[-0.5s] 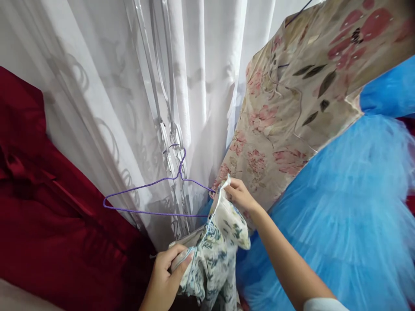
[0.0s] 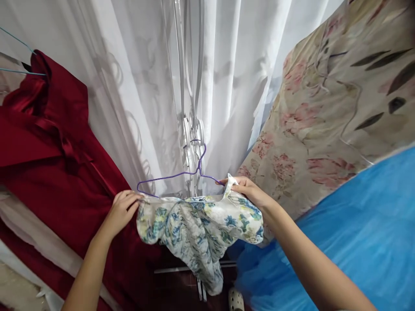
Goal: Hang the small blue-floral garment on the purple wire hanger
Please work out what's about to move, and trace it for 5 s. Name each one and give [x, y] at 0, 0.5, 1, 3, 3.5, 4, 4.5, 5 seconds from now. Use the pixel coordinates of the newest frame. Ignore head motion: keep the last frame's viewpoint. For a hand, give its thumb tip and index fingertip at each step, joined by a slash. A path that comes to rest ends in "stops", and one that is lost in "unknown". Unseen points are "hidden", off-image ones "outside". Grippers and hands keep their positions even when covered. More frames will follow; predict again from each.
small blue-floral garment: [201, 232] [203, 219] [204, 220] hidden [190, 239] [185, 245] [186, 255] [195, 234]
left hand: [138, 203]/[143, 200] [135, 186]/[140, 182] [140, 173]/[143, 169] unknown

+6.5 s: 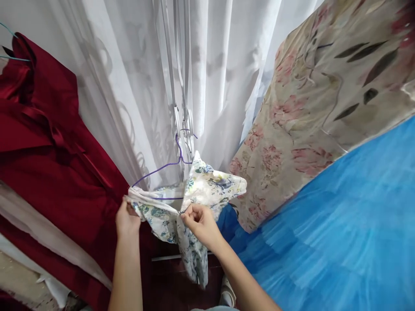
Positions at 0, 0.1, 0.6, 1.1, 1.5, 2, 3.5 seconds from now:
small blue-floral garment: [191, 212] [196, 209] [215, 248] [235, 281] [214, 242] [190, 221] [185, 216]
left hand: [127, 195]/[130, 196] [141, 204]/[143, 204] [203, 233]/[207, 239] [214, 275]/[215, 265] [176, 237]/[175, 248] [132, 209]/[133, 207] [121, 181]/[133, 179]
right hand: [182, 215]/[189, 222] [188, 217]/[194, 224] [204, 260]/[205, 248] [242, 247]/[247, 258] [225, 174]/[217, 172] [213, 177]/[207, 179] [203, 170]/[198, 175]

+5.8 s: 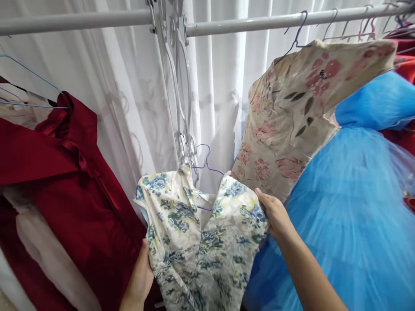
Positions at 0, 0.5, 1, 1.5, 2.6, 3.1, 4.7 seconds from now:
small blue-floral garment: [201, 242] [193, 247] [188, 251] [195, 242] [189, 251] [201, 226] [216, 244]
purple wire hanger: [205, 175] [195, 183] stops
left hand: [145, 239]/[158, 232] [175, 274]/[169, 268] [177, 283]/[169, 272] [192, 270]/[183, 257] [178, 275]/[165, 266] [206, 247]/[208, 254] [168, 225]/[167, 226]
right hand: [254, 196]/[249, 202] [264, 215]/[265, 211] [200, 238]/[202, 252] [198, 230]/[201, 235] [199, 240]/[202, 248] [208, 229]/[209, 235] [213, 233]/[214, 238]

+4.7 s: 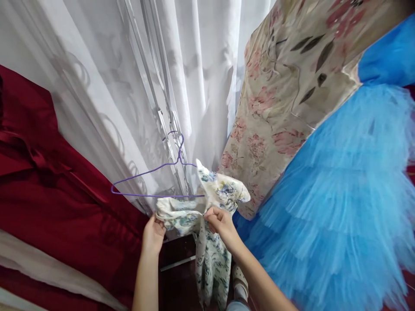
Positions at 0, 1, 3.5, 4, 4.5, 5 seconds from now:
small blue-floral garment: [209, 226] [217, 215] hidden hidden [188, 237] [185, 225]
left hand: [158, 212]/[158, 214] [198, 220]/[201, 218] unknown
right hand: [205, 216]/[207, 221] [221, 165]/[213, 167] [290, 307]/[228, 282] unknown

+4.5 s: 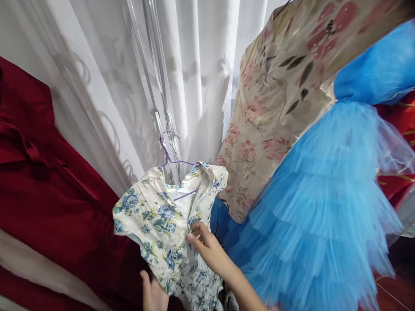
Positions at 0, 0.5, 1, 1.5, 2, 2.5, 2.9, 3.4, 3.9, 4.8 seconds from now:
small blue-floral garment: [176, 235] [174, 224] [175, 211] [172, 212] [174, 208] [188, 224] [208, 249] [210, 220] [188, 211] [184, 213]
left hand: [163, 279]/[164, 260] [158, 261]/[143, 256] [185, 236]/[188, 237] [172, 217]/[174, 214] [130, 178]/[131, 176] unknown
right hand: [190, 236]/[190, 232] [184, 227]/[187, 236] [180, 209]/[184, 215] [172, 182]/[175, 189] [172, 191]/[178, 196] [189, 233]/[191, 234] [203, 239]/[201, 246] [221, 176]/[224, 177] [196, 170]/[188, 167] [218, 169]/[220, 175]

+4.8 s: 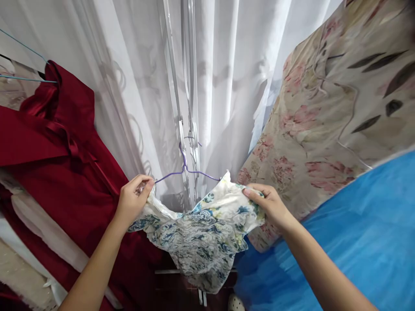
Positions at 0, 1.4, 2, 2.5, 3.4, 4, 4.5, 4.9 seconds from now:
small blue-floral garment: [198, 238] [201, 238] [192, 248] [183, 264] [196, 223] [195, 228] [205, 226] [203, 265]
purple wire hanger: [185, 175] [210, 171] [194, 179] stops
left hand: [152, 185]/[153, 184] [143, 210]/[162, 199] [166, 251]/[162, 241] [154, 267]/[135, 258] [210, 266]/[213, 268] [183, 189]/[185, 189] unknown
right hand: [244, 192]/[245, 199] [269, 200]/[263, 204] [242, 239]/[240, 240] [196, 253]/[201, 266] [197, 188]/[198, 195] [195, 196]/[200, 203] [192, 226]/[198, 233] [206, 239]/[208, 234]

